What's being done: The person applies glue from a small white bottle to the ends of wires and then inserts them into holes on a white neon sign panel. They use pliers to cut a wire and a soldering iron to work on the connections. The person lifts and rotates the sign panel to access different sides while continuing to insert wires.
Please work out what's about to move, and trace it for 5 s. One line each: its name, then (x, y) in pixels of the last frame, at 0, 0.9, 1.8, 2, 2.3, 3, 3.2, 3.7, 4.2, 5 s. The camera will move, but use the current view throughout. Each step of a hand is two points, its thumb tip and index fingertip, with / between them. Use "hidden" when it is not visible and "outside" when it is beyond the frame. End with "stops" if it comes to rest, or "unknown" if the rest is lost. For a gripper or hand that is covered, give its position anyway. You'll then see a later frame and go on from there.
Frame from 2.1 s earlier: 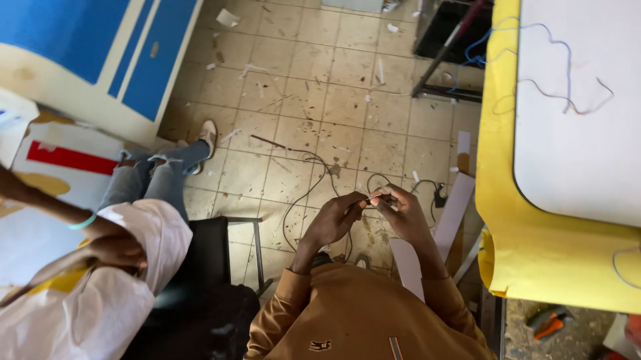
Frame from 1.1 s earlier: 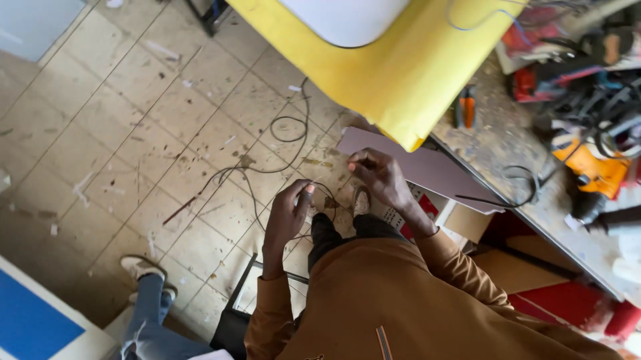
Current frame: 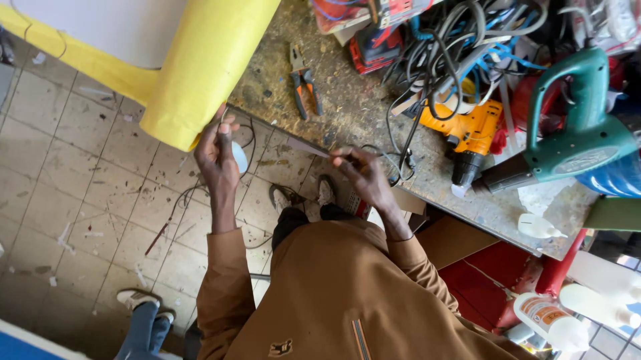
small white glue bottle: (238, 157) (257, 172) (251, 174) (247, 176) (259, 177) (286, 173) (284, 173) stops
orange and black pliers: (302, 83) (297, 74) (329, 105) stops
small brass-colored screw: hidden hidden hidden hidden hidden (331, 158) (321, 146) (329, 135) (329, 133) (308, 134)
left hand: (226, 126)/(232, 116) (255, 140)/(265, 134) (264, 146)/(278, 149) (256, 147)/(270, 150) (273, 145)/(287, 144) (300, 148)/(313, 152) stops
right hand: (334, 160)/(331, 153) (291, 114)/(289, 91) (295, 61)/(304, 53) (294, 69)/(296, 47) (311, 99)/(305, 98) (330, 157)/(332, 146) (318, 147)/(317, 141) (337, 137)/(330, 134) (335, 134)/(330, 131) (312, 131)/(310, 139)

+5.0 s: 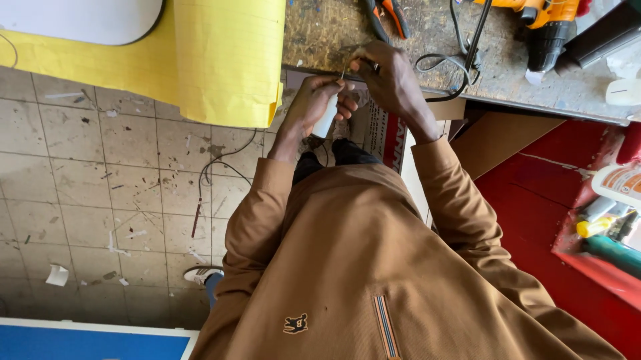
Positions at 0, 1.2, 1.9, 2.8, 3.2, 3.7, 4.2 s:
left hand: (344, 82)/(356, 89) (341, 86)/(353, 89) (341, 86)/(354, 88) (338, 86)/(352, 90) (346, 96)/(358, 103) (341, 85)/(351, 90) (342, 84)/(352, 91)
right hand: (356, 57)/(355, 68) (345, 55)/(350, 60) (351, 51)/(347, 50) (350, 59)/(360, 68) (350, 60)/(354, 63) (354, 62)/(355, 69) (349, 59)/(350, 64)

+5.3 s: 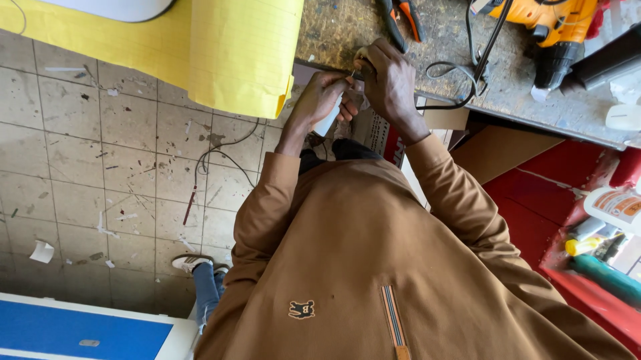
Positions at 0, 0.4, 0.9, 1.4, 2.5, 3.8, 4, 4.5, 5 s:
small white glue bottle: (327, 118) (325, 119) (328, 118) (328, 117) (327, 117) (320, 134) (312, 143) (283, 176) (199, 228)
small brass-colored screw: hidden hidden (363, 69) (360, 71) hidden hidden hidden (361, 81) (266, 118)
left hand: (349, 82)/(361, 91) (346, 81)/(357, 91) (352, 82)/(361, 93) (351, 81)/(360, 93) (352, 80)/(360, 94) (344, 97)/(353, 106) (336, 106)/(345, 116) (297, 138)/(314, 118) (178, 193)/(179, 172)
right hand: (361, 57)/(364, 65) (363, 58)/(372, 69) (367, 65)/(364, 65) (368, 67)/(366, 67) (360, 64)/(365, 66) (363, 72)/(366, 77) (362, 72)/(364, 75) (362, 76)/(355, 71) (275, 120)/(269, 115)

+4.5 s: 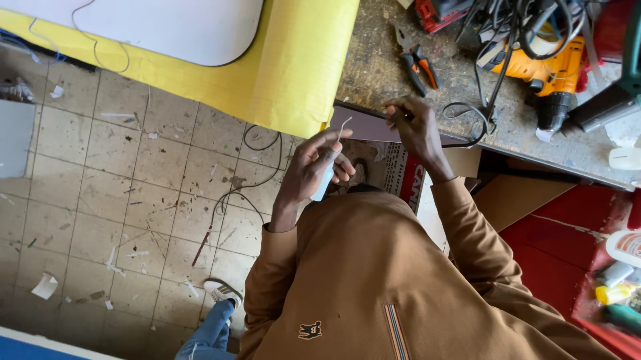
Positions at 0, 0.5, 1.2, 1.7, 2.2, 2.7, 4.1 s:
small white glue bottle: (322, 181) (255, 210) (269, 202) (323, 165) (367, 150) (413, 149) (350, 151)
small brass-colored screw: (389, 112) (314, 131) (293, 146) (382, 107) hidden hidden hidden
left hand: (339, 146)/(352, 134) (246, 174)/(246, 160) (257, 168)/(256, 157) (322, 126)/(321, 125) (378, 115)/(378, 115) (431, 116)/(429, 118) (360, 112)/(362, 114)
right hand: (390, 108)/(383, 105) (322, 131)/(317, 128) (302, 146)/(294, 147) (390, 108)/(383, 99) (428, 90)/(418, 82) (441, 114)/(428, 108) (385, 89)/(391, 62)

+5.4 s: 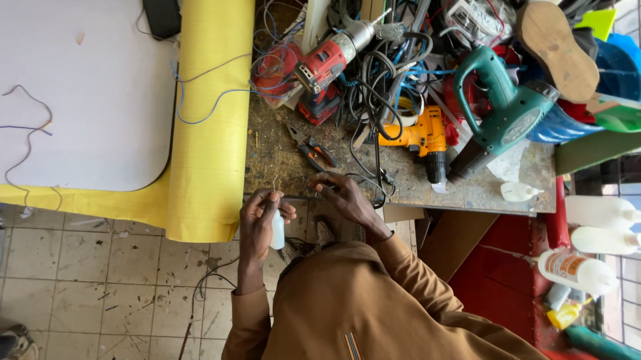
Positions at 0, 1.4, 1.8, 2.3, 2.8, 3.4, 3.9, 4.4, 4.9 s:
small white glue bottle: (276, 229) (288, 218) (163, 291) (21, 348) outside outside outside outside outside
left hand: (275, 195)/(283, 195) (269, 209)/(276, 201) (143, 287)/(163, 278) (3, 349)/(22, 327) outside outside outside outside outside
right hand: (318, 185)/(310, 179) (281, 227)/(274, 217) (160, 304)/(157, 295) outside/(16, 354) outside outside outside outside outside

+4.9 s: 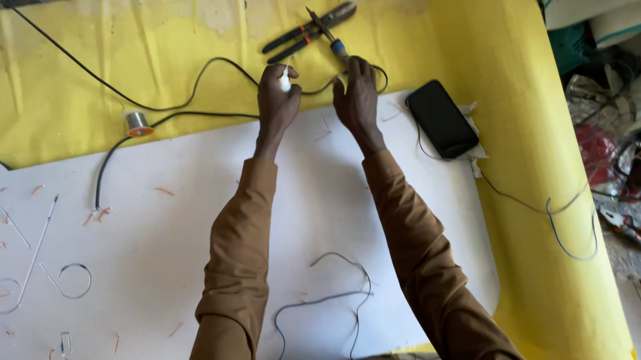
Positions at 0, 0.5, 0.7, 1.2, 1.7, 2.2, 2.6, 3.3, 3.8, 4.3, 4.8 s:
small white glue bottle: (284, 82) (293, 49) (291, 50) (282, 51) (256, 100) (261, 136) (273, 139) (255, 127) (263, 127) (254, 119) (242, 108)
metal snips with black and orange handles: (312, 29) (318, 29) (316, 28) (312, 27) (313, 59) (321, 96) (332, 103) (328, 116) (327, 119) (331, 104) (290, 35)
blue-handled soldering iron: (337, 46) (375, 33) (372, 34) stops
left hand: (292, 89)/(294, 77) (294, 56)/(290, 44) (304, 71)/(278, 41) (308, 62)/(303, 65) (286, 115)/(282, 111) (291, 151)/(289, 144) (305, 149)/(296, 149) (272, 130)/(257, 132) (275, 133)/(263, 132) (276, 125)/(260, 120) (264, 108)/(251, 112)
right hand: (336, 82)/(345, 57) (371, 64)/(378, 49) (368, 65)/(372, 48) (325, 60)/(329, 62) (311, 91)/(309, 88) (315, 119)/(315, 108) (308, 159)/(291, 111) (333, 165)/(330, 136) (330, 162)/(335, 143) (329, 141)/(341, 120) (281, 66)/(305, 24)

